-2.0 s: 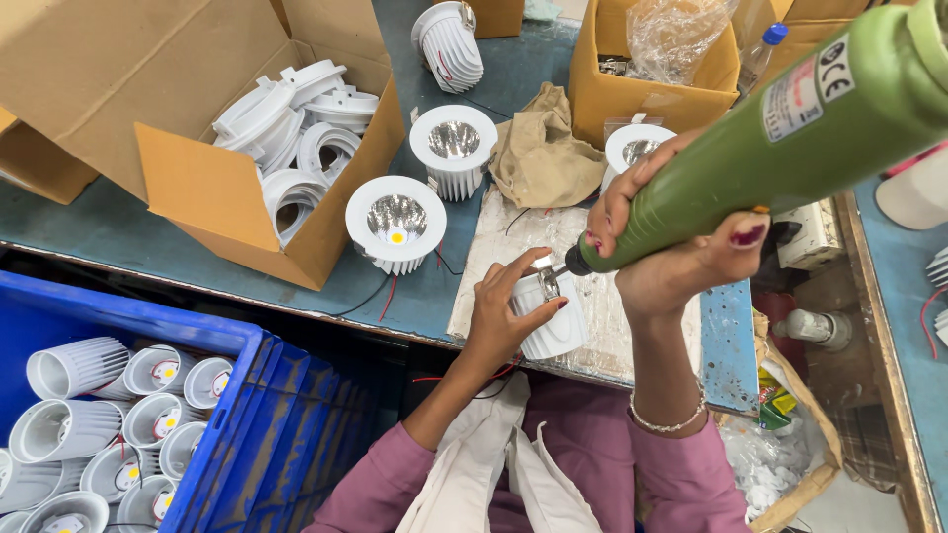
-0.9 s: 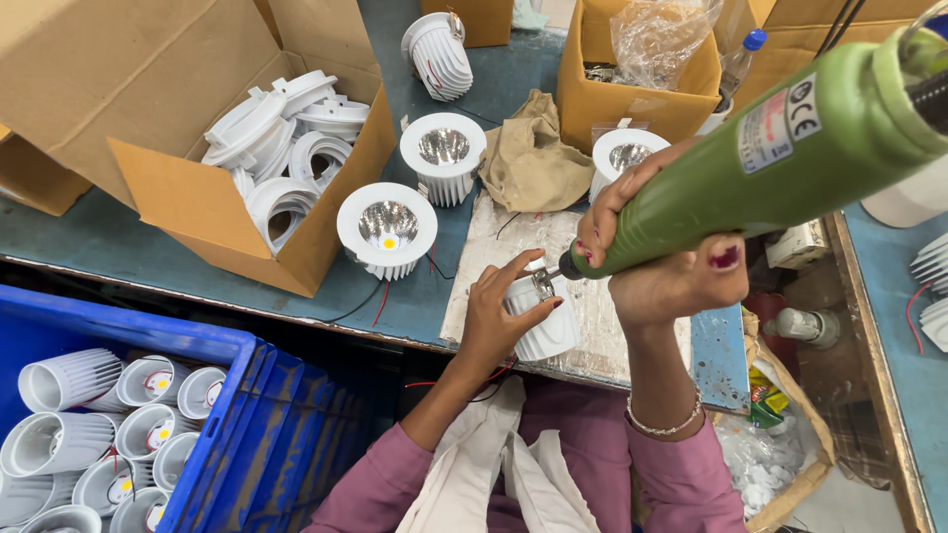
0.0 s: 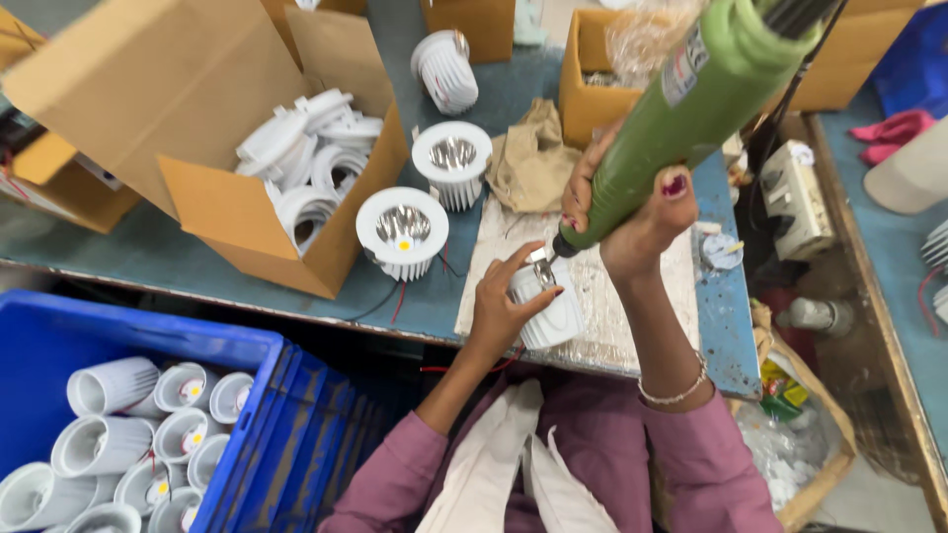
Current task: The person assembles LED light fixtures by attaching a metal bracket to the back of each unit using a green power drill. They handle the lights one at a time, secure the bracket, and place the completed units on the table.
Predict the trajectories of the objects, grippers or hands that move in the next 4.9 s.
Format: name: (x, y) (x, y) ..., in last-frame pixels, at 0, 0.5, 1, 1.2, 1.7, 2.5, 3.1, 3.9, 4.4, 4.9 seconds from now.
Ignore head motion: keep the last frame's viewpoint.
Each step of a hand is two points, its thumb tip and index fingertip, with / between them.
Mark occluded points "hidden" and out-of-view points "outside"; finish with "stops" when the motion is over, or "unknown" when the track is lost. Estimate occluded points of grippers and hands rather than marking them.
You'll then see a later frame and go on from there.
green power drill: (674, 118) (734, 137) (744, 105) (787, 108) (842, 175) outside outside (849, 164) (861, 182) (798, 176)
white LED light fixture: (547, 305) (548, 302) (545, 308) (546, 307) (548, 308) (573, 307) (554, 302) (561, 305) stops
left hand: (559, 295)/(540, 244) (562, 297)/(545, 243) (558, 299)/(540, 244) (557, 300)/(540, 245) (554, 302)/(546, 244) (570, 389)/(530, 257) (567, 348)/(532, 262) (578, 297)/(561, 240) stops
right hand: (677, 175)/(606, 148) (716, 215)/(619, 178) (787, 154)/(658, 151) (855, 161)/(697, 159) (697, 263)/(805, 240) (625, 313)/(587, 289) (800, 255)/(865, 236) (892, 187)/(778, 162) (945, 235)/(783, 196) (845, 240)/(706, 187)

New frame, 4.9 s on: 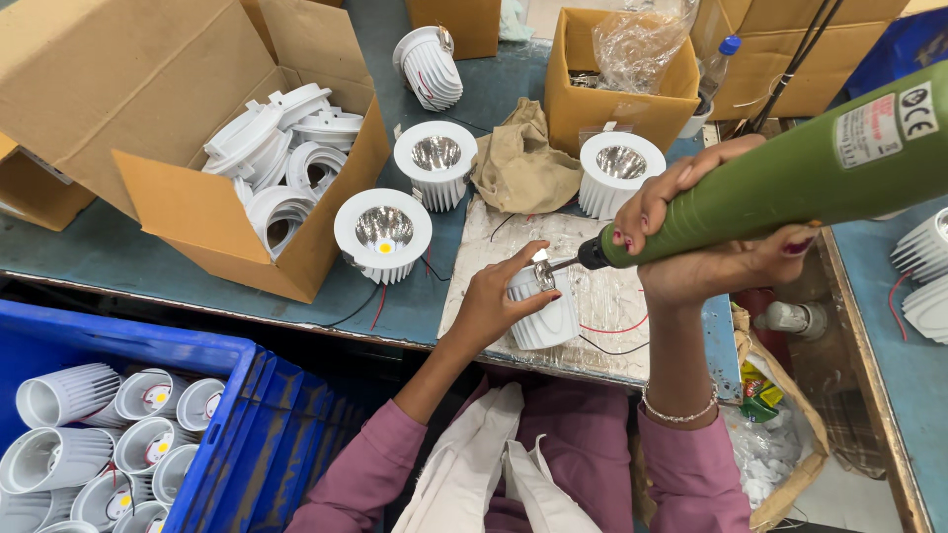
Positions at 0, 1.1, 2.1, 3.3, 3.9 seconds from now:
green power drill: (778, 181) (750, 170) (710, 195) (857, 172) (925, 157)
left hand: (556, 300)/(545, 240) (556, 299)/(542, 239) (553, 299)/(541, 240) (539, 306)/(537, 238) (543, 340)/(516, 259)
right hand: (825, 244)/(689, 190) (790, 236)/(665, 177) (762, 253)/(625, 207) (713, 260)/(790, 255) (545, 300)/(560, 292)

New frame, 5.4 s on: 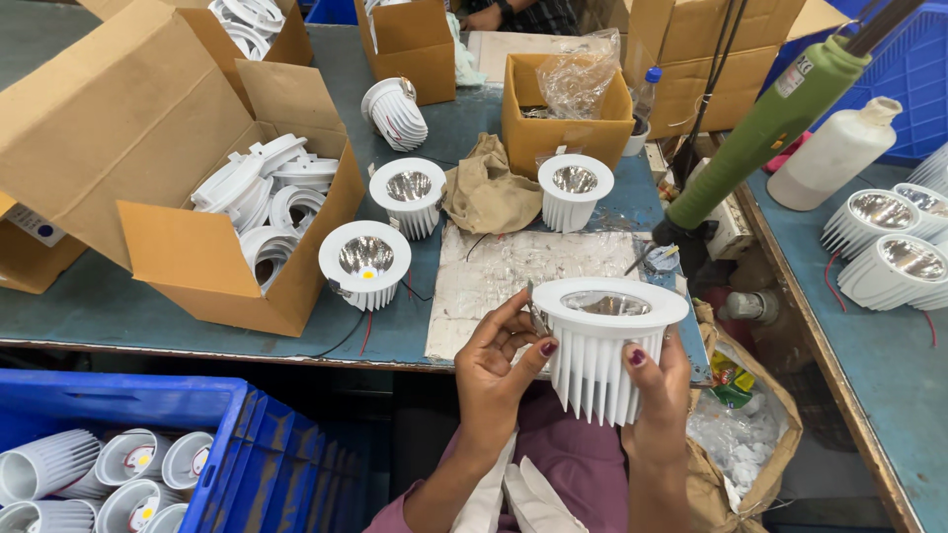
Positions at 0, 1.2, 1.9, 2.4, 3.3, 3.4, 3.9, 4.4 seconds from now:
white LED light fixture: (604, 341) (664, 396) (739, 466) (735, 445) (688, 419) (686, 420) (684, 410) (644, 425)
left hand: (554, 347)/(529, 291) (613, 396)/(605, 348) (689, 437)/(685, 407) (702, 435)/(696, 408) (655, 404)/(644, 367) (654, 404)/(645, 371) (647, 396)/(644, 368) (591, 385)/(628, 391)
right hand: (637, 353)/(629, 301) (716, 444)/(721, 367) (769, 525)/(755, 469) (790, 472)/(749, 428) (735, 432)/(708, 390) (734, 431)/(707, 389) (728, 422)/(711, 382) (665, 477)/(686, 397)

